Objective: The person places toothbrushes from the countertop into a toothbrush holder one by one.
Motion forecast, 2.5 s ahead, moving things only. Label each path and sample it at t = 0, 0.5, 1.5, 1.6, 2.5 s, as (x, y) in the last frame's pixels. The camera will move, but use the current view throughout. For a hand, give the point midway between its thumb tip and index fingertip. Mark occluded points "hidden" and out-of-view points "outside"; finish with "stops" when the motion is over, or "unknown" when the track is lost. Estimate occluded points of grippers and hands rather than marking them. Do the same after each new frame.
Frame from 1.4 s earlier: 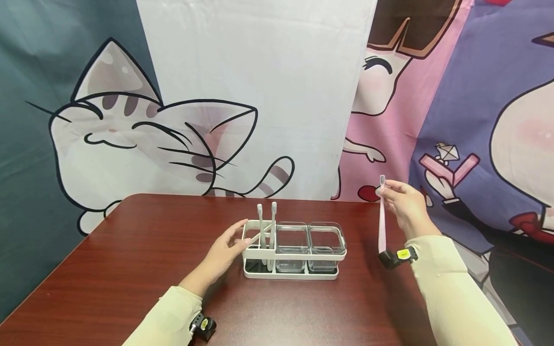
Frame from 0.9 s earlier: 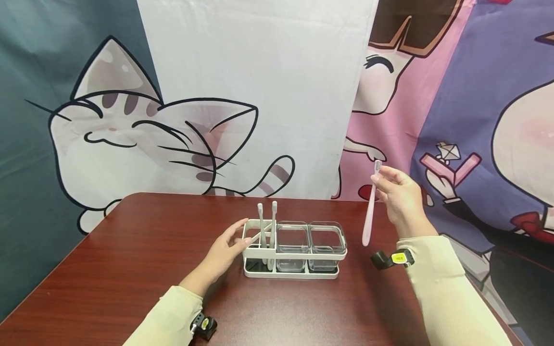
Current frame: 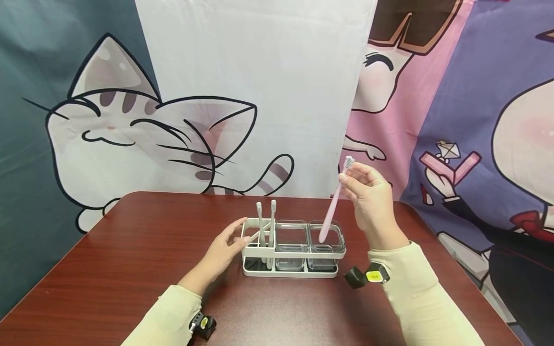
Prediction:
pink toothbrush: (335, 200) (312, 200) (273, 216) (272, 219) (264, 238)
right hand: (345, 171) (322, 175) (278, 194) (275, 197) (261, 218)

